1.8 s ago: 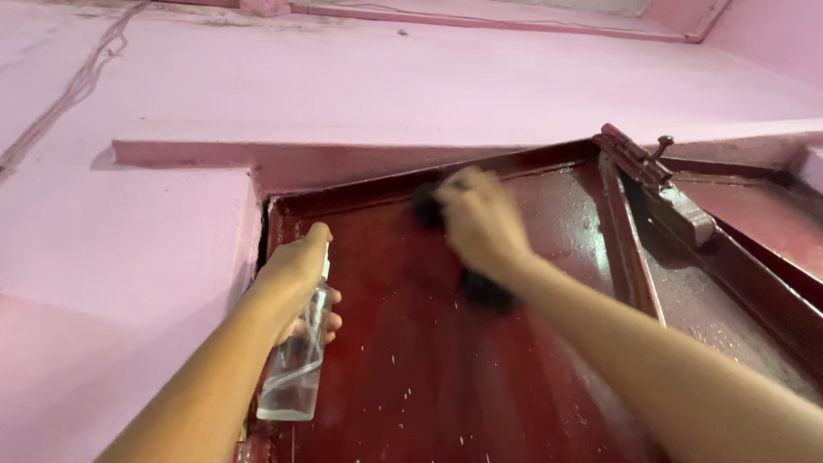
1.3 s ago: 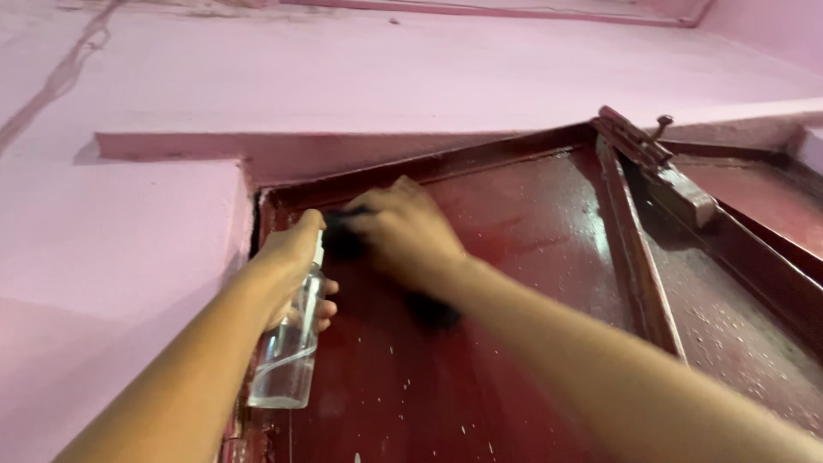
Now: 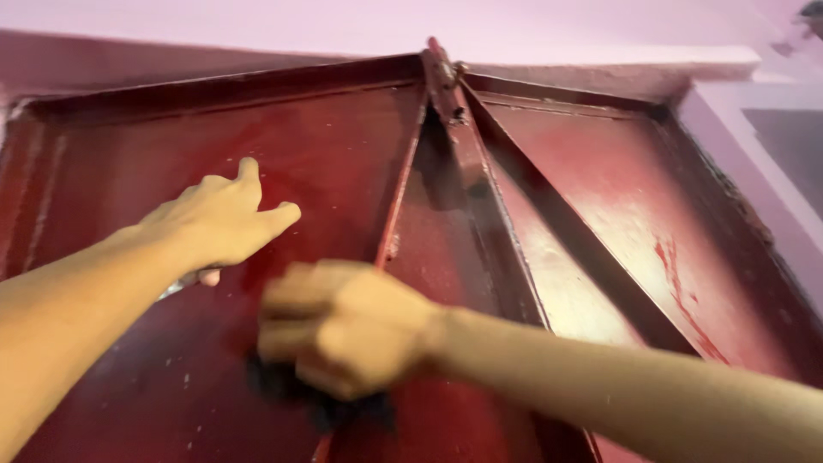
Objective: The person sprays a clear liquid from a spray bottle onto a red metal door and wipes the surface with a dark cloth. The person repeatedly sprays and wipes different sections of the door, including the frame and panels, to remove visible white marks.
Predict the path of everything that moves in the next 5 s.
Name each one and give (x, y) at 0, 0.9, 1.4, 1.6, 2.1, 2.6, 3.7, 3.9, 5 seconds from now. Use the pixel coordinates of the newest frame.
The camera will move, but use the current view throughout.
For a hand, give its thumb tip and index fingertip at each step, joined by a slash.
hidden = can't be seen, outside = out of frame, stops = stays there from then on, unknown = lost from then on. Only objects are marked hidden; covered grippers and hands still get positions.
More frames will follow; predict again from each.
clear spray bottle: (177, 283) (216, 295) (245, 264) (234, 273) (220, 365) (212, 387) outside outside outside
dark cloth: (315, 386) (420, 251) (443, 351) (440, 350) (443, 299) outside (421, 462) outside outside
left hand: (291, 208)/(234, 151) (301, 205)/(242, 171) (389, 280)/(421, 181) (379, 297)/(400, 213) (397, 326)/(383, 228) (383, 307)/(341, 235) (267, 431)/(197, 381) (246, 456)/(172, 412) (207, 440)/(214, 452)
right hand: (320, 354)/(291, 336) (414, 221)/(416, 167) (405, 307)/(402, 278) (402, 306)/(404, 276) (453, 265)/(440, 226) outside (378, 460)/(372, 442) outside outside

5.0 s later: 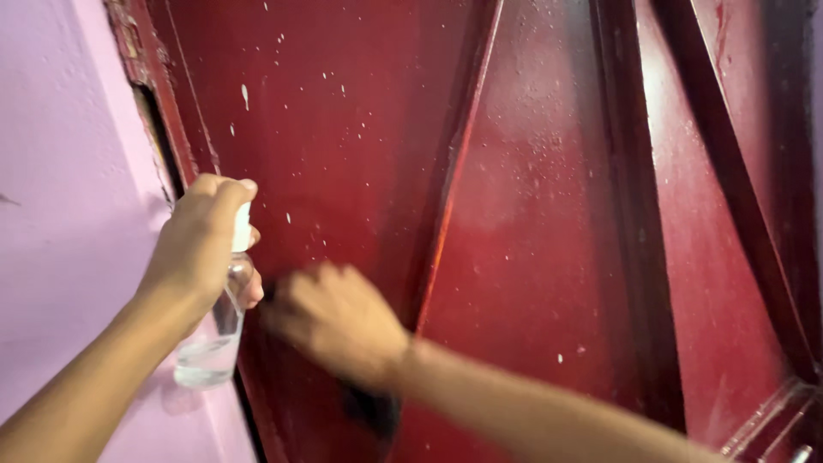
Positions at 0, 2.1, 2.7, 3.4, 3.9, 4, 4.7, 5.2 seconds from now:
clear spray bottle: (221, 306) outside outside (385, 354) (328, 378) (328, 381) (376, 424) outside
dark cloth: (347, 379) (420, 273) (456, 240) (500, 199) outside (453, 344) outside outside
left hand: (247, 184)/(247, 198) (312, 369)/(317, 374) (430, 406)/(396, 316) (426, 322)/(387, 281) (374, 327)/(370, 319) (378, 330)/(370, 325) (392, 381)/(381, 355) (425, 442)/(420, 453)
right hand: (309, 334)/(283, 325) (451, 287)/(448, 264) unknown

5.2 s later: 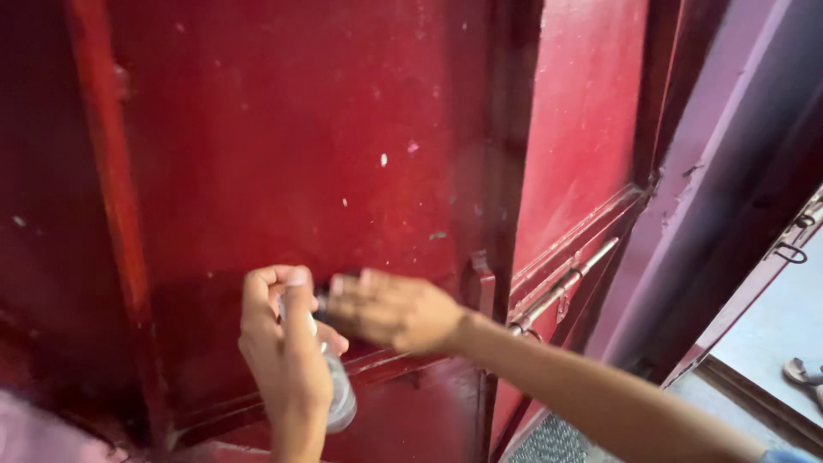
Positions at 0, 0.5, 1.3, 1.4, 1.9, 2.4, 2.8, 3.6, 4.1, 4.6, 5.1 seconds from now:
clear spray bottle: (324, 367) (213, 417) (199, 443) (201, 444) (284, 408) (360, 290) (375, 267) outside outside outside outside
dark cloth: (328, 309) (324, 68) (296, 397) (347, 381) (351, 373) (400, 162) (412, 208) (291, 374) (246, 390) (413, 335) (393, 334)
left hand: (299, 271)/(301, 277) (284, 320)/(248, 296) (146, 311)/(188, 306) (151, 313)/(189, 309) (249, 294)/(275, 293) (347, 165)/(369, 199) (374, 155)/(387, 193) (214, 385)/(217, 402) (192, 411)/(201, 403) (266, 390)/(268, 389) (338, 357)/(317, 352)
right hand: (357, 302)/(321, 281) (352, 97)/(320, 43) (339, 398)/(326, 389) (385, 387)/(361, 378) (358, 406)/(344, 396) (438, 195)/(424, 167) (412, 250)/(418, 215) (323, 387)/(291, 381) (261, 427)/(249, 413) (438, 357)/(418, 337) (414, 349)/(398, 324)

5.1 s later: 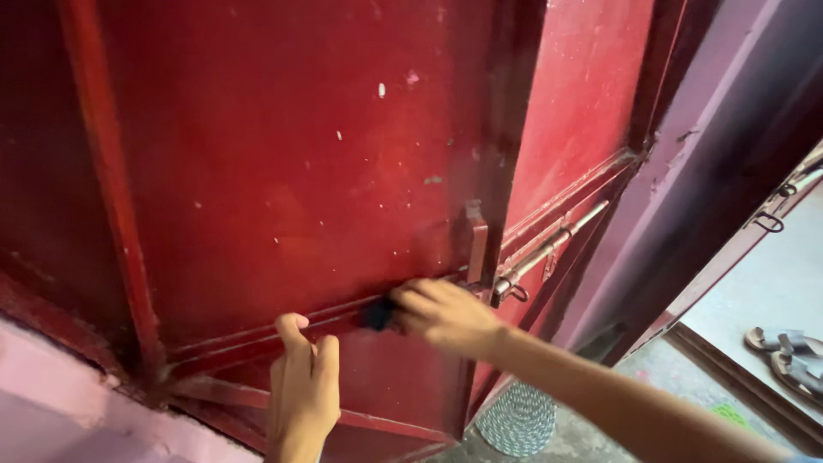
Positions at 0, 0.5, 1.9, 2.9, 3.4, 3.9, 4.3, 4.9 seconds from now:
clear spray bottle: (297, 433) (332, 425) hidden (238, 406) outside hidden hidden hidden
dark cloth: (383, 311) (374, 312) (354, 290) (313, 310) hidden hidden hidden hidden
left hand: (325, 335)/(306, 327) (299, 324)/(321, 335) (294, 309)/(278, 375) (196, 272)/(240, 352) unknown
right hand: (403, 327)/(389, 302) (347, 343)/(328, 326) (362, 321)/(340, 295) (365, 320)/(326, 313) unknown

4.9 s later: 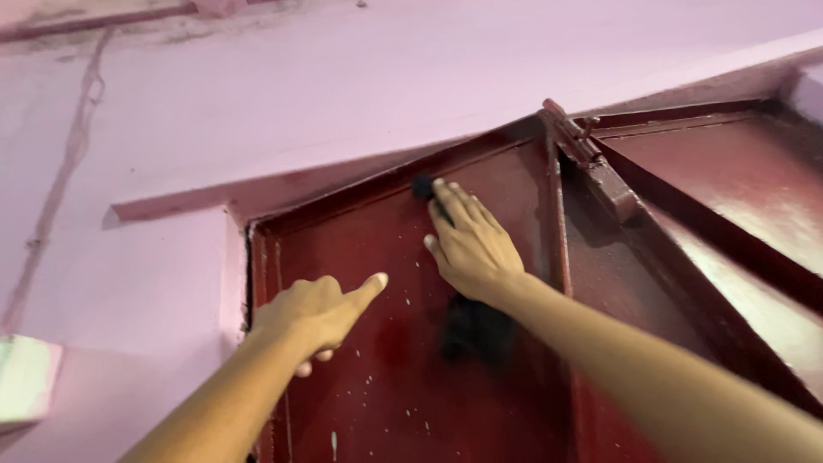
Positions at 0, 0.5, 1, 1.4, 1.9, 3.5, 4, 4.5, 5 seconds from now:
clear spray bottle: hidden (298, 377) (304, 419) (327, 460) outside hidden hidden hidden outside
dark cloth: (469, 296) (453, 354) outside (435, 431) outside hidden hidden hidden hidden
left hand: (379, 273)/(331, 344) (343, 277)/(328, 349) (331, 303)/(333, 377) (363, 324)/(358, 398) (403, 365)/(397, 449) unknown
right hand: (422, 251)/(427, 209) (414, 312)/(392, 287) outside/(389, 422) (394, 399)/(398, 331) outside unknown

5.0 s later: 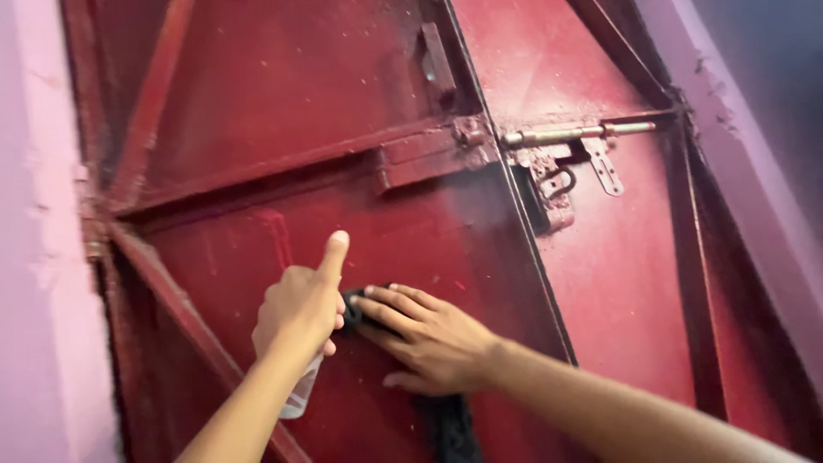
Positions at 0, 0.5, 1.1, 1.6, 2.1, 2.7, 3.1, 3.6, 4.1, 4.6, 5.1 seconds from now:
clear spray bottle: (309, 367) (298, 317) (272, 381) (258, 380) (258, 401) outside outside (301, 445) (261, 343) (306, 372) (285, 387)
dark cloth: (424, 386) (418, 314) (323, 331) (283, 299) (347, 294) outside (395, 443) (406, 321) (360, 257) (367, 328) (355, 333)
left hand: (333, 238)/(332, 314) (330, 269)/(305, 325) (258, 261)/(284, 325) (224, 279)/(258, 321) (225, 303)/(268, 357) (315, 365)/(322, 405) (328, 398)/(343, 434) (327, 322)/(326, 384) (302, 229)/(302, 287) (378, 281)/(356, 345) (361, 288)/(341, 352)
right hand: (385, 369)/(355, 315) (396, 268)/(374, 249) (325, 303)/(288, 267) (297, 269)/(293, 262) (353, 273)/(344, 260) outside unknown

